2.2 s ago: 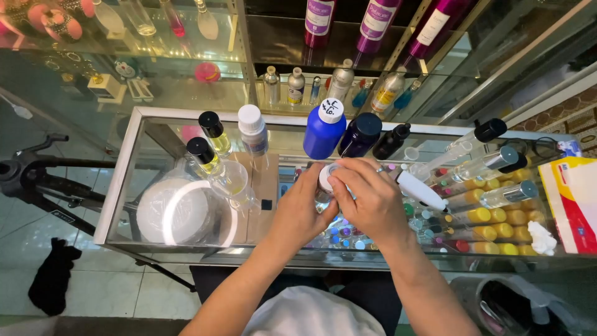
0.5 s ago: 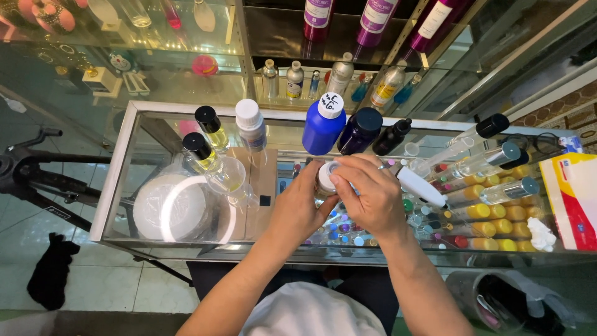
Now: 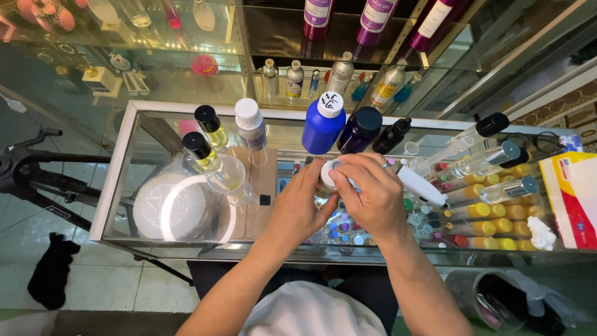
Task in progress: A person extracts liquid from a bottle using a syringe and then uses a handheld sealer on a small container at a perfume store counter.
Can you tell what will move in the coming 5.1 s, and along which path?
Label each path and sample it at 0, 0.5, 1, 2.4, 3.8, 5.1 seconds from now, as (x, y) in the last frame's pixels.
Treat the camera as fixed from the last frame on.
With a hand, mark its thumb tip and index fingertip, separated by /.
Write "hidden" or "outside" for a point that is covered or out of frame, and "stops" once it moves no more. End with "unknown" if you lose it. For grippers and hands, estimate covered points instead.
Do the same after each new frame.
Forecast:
translucent plastic bottle plug: (336, 166) (346, 168) (373, 174) hidden hidden hidden
clear plastic syringe: (447, 152) (447, 152) (447, 152) (377, 204) (449, 185) (410, 157)
narrow clear vial: (415, 168) (415, 168) (415, 168) (346, 216) stops
left hand: (338, 195)/(326, 159) (338, 196)/(325, 162) (336, 193)/(322, 162) (323, 185)/(314, 151) (336, 192)/(324, 162) (336, 194)/(339, 159)
right hand: (334, 168)/(337, 173) (341, 171)/(346, 165) (369, 180)/(372, 167) (360, 205)/(372, 199) (479, 184)/(491, 161) (451, 153)/(425, 158)

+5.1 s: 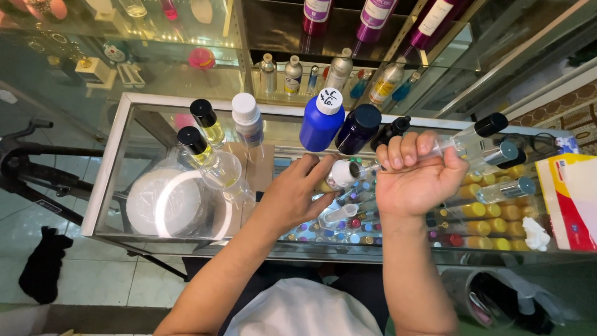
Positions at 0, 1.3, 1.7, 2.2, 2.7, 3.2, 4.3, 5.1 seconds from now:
small metal bottle with white neck: (337, 176) (339, 176) (339, 177) (339, 176) (340, 176) (337, 175) (324, 167) (320, 168)
clear plastic syringe: (410, 156) (406, 156) (406, 156) (403, 156) (402, 156) (403, 148) (446, 157) (470, 175)
left hand: (334, 192)/(338, 156) (334, 189)/(337, 158) (334, 191)/(337, 158) (334, 190)/(337, 157) (334, 191)/(337, 157) (334, 188)/(335, 155) (336, 186)/(324, 153) (333, 228)/(320, 193)
right hand: (452, 152)/(426, 157) (460, 144)/(417, 156) (462, 145)/(418, 158) (462, 145)/(413, 158) (462, 143)/(411, 157) (428, 147)/(408, 137) (456, 151)/(532, 163) (490, 174)/(535, 160)

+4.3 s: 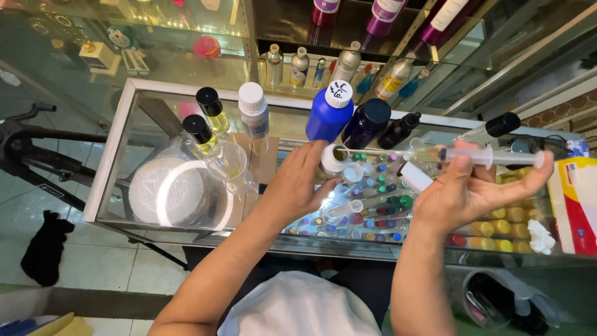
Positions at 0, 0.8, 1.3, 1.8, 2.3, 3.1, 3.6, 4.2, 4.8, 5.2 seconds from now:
clear plastic syringe: (456, 156) (479, 175) (480, 180) (453, 173) (446, 172) (443, 172) (442, 172) (441, 174) stops
narrow clear vial: (345, 209) (345, 209) (340, 206) (337, 193) stops
left hand: (341, 182)/(331, 147) (338, 223)/(326, 188) (345, 217)/(341, 201) (327, 204)/(332, 186) (325, 205)/(330, 189) (326, 205)/(330, 191) (323, 203)/(329, 191) stops
right hand: (467, 151)/(545, 166) (501, 175)/(547, 162) (492, 179)/(558, 177) (463, 176)/(534, 168) (458, 170)/(521, 164) (454, 170)/(512, 163) (454, 169)/(509, 162) (451, 171)/(503, 163) (449, 171)/(496, 163) (447, 171)/(492, 162)

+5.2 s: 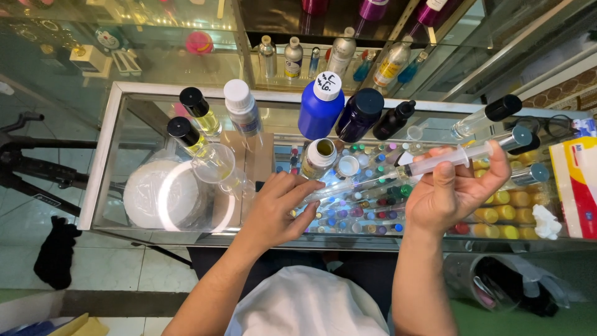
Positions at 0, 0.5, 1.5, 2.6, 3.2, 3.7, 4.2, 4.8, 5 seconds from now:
small metal bottle with white neck: (318, 159) (318, 159) (318, 159) (318, 159) (317, 160) (318, 169) (324, 169) stops
clear plastic syringe: (435, 164) (435, 165) (434, 167) (465, 155) (403, 142) (397, 136) (386, 138) (379, 139) (379, 139)
narrow clear vial: (329, 190) (330, 191) (331, 191) (337, 203) (341, 202) stops
left hand: (316, 200)/(321, 187) (316, 201)/(321, 187) (316, 200)/(321, 188) (343, 213)/(333, 201) (317, 180)/(300, 144) (325, 188)/(310, 157) stops
right hand: (445, 162)/(491, 150) (445, 163)/(489, 153) (446, 164)/(486, 159) (486, 154)/(517, 151) (413, 145)/(453, 116) (441, 128)/(408, 119) (425, 123)/(396, 134) (416, 124)/(389, 134) (417, 122)/(385, 130)

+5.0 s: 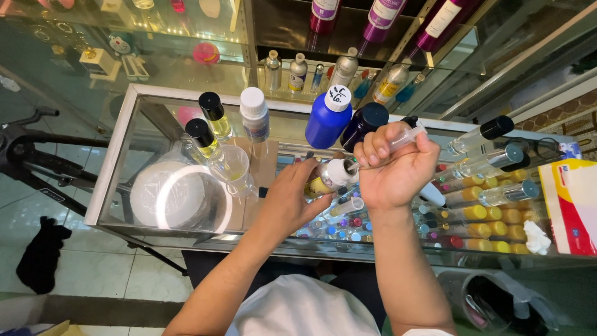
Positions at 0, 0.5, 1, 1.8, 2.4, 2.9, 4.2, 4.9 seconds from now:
small metal bottle with white neck: (331, 176) (332, 178) (332, 177) (332, 178) (333, 176) (332, 177) (327, 173) (316, 168)
clear plastic syringe: (386, 148) (387, 149) (388, 150) (388, 150) (390, 149) (390, 148) (430, 146) (442, 151)
left hand: (331, 195)/(319, 165) (331, 195)/(320, 165) (331, 196)/(321, 166) (332, 195)/(320, 166) (332, 195)/(320, 165) (332, 195)/(320, 165) (330, 192)/(318, 160) (324, 195)/(305, 150)
right hand: (422, 134)/(392, 140) (426, 133)/(394, 147) (433, 131)/(396, 149) (444, 131)/(394, 150) (447, 131)/(396, 151) (450, 130)/(396, 149) (434, 143)/(524, 147) (450, 150)/(527, 157)

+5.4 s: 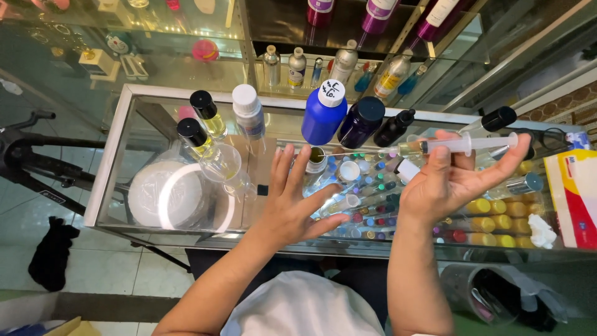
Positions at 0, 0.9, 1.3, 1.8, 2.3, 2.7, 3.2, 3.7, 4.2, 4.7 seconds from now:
clear plastic syringe: (438, 147) (454, 155) stops
narrow clear vial: (343, 203) (320, 194) (318, 190) stops
left hand: (350, 217)/(338, 187) (326, 197)/(315, 195) (326, 193)/(317, 190) stops
right hand: (445, 143)/(524, 148) (464, 153)/(537, 144) (464, 153)/(539, 145) (466, 155)/(540, 147) (465, 156)/(536, 145) (465, 156)/(531, 145) (465, 156)/(527, 144) (463, 157)/(523, 145) (463, 157)/(520, 146) (463, 156)/(516, 146)

